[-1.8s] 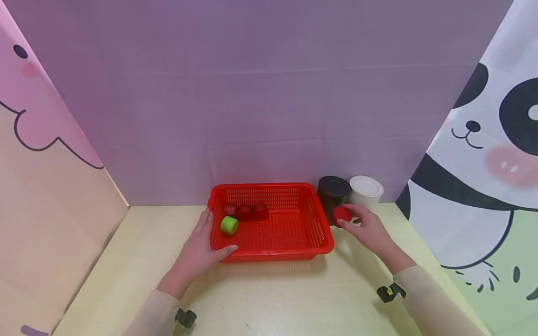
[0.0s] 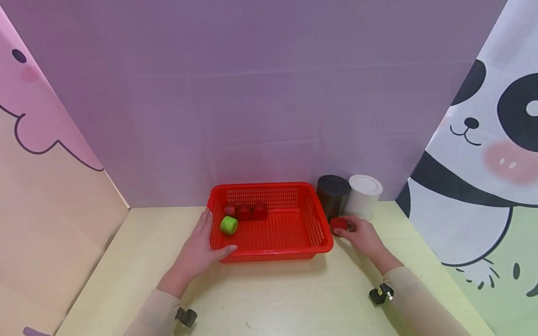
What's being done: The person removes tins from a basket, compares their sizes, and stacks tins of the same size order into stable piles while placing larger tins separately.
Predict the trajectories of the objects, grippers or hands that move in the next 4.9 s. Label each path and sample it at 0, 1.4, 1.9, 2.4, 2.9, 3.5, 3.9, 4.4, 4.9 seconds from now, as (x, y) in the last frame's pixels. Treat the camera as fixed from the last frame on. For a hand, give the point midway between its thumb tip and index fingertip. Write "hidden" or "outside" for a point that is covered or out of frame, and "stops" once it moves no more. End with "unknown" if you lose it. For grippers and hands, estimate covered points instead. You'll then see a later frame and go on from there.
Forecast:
right hand: (345, 223) (332, 202) (304, 193) (281, 194) (271, 201) (268, 209) (267, 211) stops

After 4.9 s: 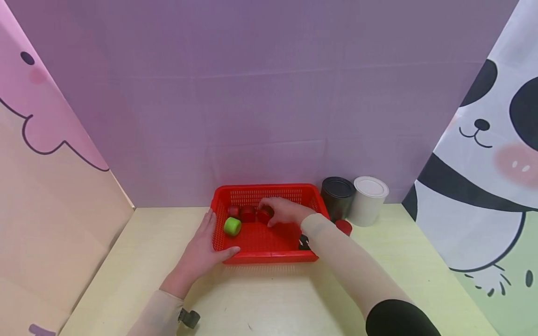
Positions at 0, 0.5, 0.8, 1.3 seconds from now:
red round tin: (265, 214) (262, 212) (261, 205) (260, 200)
right hand: (272, 216) (271, 212) (270, 207) (269, 201)

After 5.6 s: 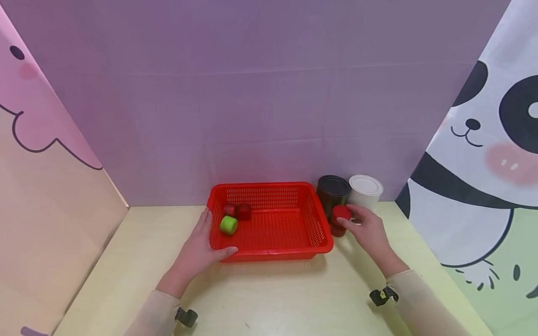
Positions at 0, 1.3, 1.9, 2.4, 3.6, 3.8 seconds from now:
right hand: (350, 210) (349, 214) (351, 212) (353, 207) (290, 201) (282, 199)

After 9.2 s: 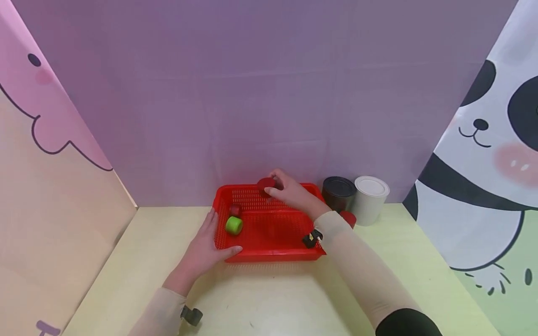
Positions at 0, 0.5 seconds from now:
red round tin: (266, 187) (281, 189)
right hand: (276, 187) (291, 188)

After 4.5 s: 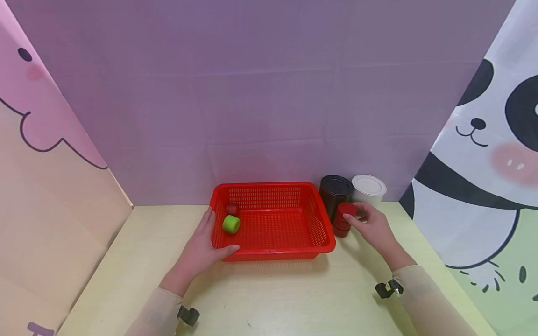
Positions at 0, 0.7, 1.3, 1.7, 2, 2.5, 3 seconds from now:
right hand: (354, 209) (355, 209) (355, 209) (357, 206) (360, 202) (342, 198) (299, 199)

